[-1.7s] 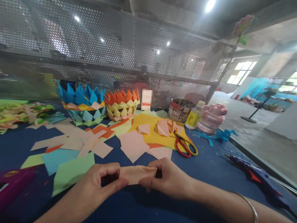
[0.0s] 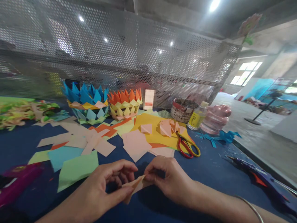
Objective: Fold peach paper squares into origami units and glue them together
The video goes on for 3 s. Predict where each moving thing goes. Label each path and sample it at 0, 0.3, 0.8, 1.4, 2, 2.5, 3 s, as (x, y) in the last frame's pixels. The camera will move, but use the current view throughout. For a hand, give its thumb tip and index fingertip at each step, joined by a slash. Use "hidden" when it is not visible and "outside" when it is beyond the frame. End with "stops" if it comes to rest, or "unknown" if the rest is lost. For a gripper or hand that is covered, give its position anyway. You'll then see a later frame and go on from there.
left hand: (135, 183)/(137, 175) (133, 184)/(137, 170) (129, 180)/(134, 169) (133, 207)/(140, 208) (122, 205)/(132, 215) (118, 198)/(140, 194) (124, 195)/(126, 211)
right hand: (146, 177)/(144, 180) (140, 186)/(134, 185) (151, 188)/(148, 200) (143, 203)/(146, 205) (144, 186)/(147, 197) (144, 188)/(148, 197) (145, 190)/(150, 200)

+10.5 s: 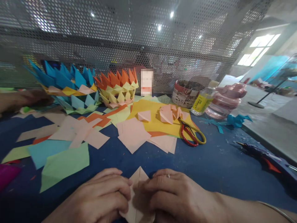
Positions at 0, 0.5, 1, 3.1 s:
peach origami paper: (139, 198) (138, 195) (138, 194) (139, 188)
right hand: (149, 210)/(145, 222) (139, 206)/(142, 213) (137, 200)/(141, 208) (142, 197)/(143, 201)

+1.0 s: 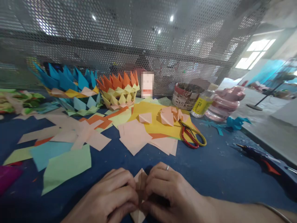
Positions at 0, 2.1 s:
peach origami paper: (140, 196) (141, 189)
left hand: (133, 194)/(132, 211) (131, 195)/(127, 204)
right hand: (140, 202)/(144, 210) (144, 199)/(146, 203)

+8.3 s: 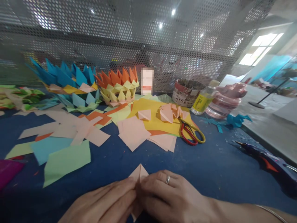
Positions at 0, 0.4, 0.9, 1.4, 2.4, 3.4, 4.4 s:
peach origami paper: (139, 188) (138, 191) (140, 192) (146, 200) (143, 188) (140, 189) (140, 188)
right hand: (147, 200)/(141, 205) (158, 180)/(146, 183) (148, 183)/(147, 177) (155, 173)/(152, 181) (158, 187)/(148, 192) (147, 188)/(144, 199) (147, 197)/(142, 208)

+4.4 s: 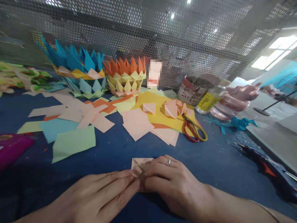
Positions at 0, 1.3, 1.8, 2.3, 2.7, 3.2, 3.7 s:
peach origami paper: (142, 175) (144, 175) (149, 170) stops
left hand: (113, 207)/(139, 186) (114, 204)/(136, 189) (110, 192)/(145, 176) (115, 196)/(146, 179) (113, 193)/(149, 181) (119, 197)/(145, 185) (129, 204)/(147, 185)
right hand: (149, 183)/(143, 193) (158, 174)/(146, 177) (153, 177)/(150, 186) (154, 176)/(147, 188) (156, 177)/(147, 187) (158, 180)/(148, 187) (155, 190)/(153, 192)

